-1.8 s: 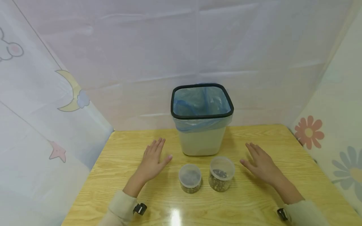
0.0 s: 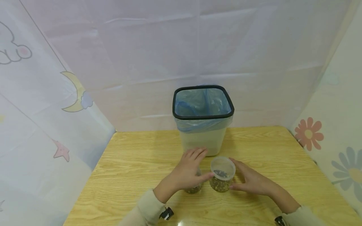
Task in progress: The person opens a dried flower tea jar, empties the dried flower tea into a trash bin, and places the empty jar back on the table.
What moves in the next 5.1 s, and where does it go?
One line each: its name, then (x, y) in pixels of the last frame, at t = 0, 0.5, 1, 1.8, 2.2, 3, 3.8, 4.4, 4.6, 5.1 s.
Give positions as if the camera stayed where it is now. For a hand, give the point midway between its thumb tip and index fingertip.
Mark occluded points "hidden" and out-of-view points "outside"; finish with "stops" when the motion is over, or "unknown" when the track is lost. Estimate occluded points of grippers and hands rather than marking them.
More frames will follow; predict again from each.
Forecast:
left hand: (215, 162) (229, 168) (232, 170) (231, 166) (232, 165) (235, 164) (236, 175) (236, 175) (235, 173) (235, 166)
right hand: (233, 172) (228, 173) (225, 173) (223, 168) (222, 168) (224, 169) (226, 171) (223, 172) (223, 171) (225, 168)

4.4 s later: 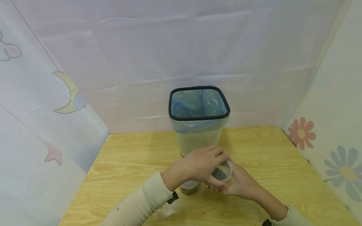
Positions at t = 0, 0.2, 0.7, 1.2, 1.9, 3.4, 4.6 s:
left hand: (232, 175) (231, 173) (231, 166) (230, 168) (228, 164) (232, 167) (228, 166)

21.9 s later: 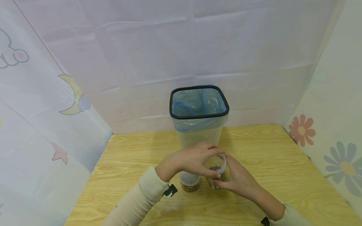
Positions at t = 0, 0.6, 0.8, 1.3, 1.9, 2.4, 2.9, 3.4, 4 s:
clear plastic jar of dried flower tea: (215, 171) (216, 172) (216, 172) (218, 168) (222, 165) (223, 163) (225, 160) (229, 156) (236, 149)
translucent round jar lid: (214, 163) (213, 161) (210, 158) (200, 154) (187, 157) (174, 163) (164, 172) (162, 177) (162, 180)
left hand: (227, 165) (225, 161) (223, 159) (214, 156) (200, 158) (184, 162) (173, 171) (170, 179) (169, 182)
right hand: (216, 167) (217, 170) (218, 168) (220, 165) (224, 163) (225, 161) (227, 158) (231, 155) (238, 147)

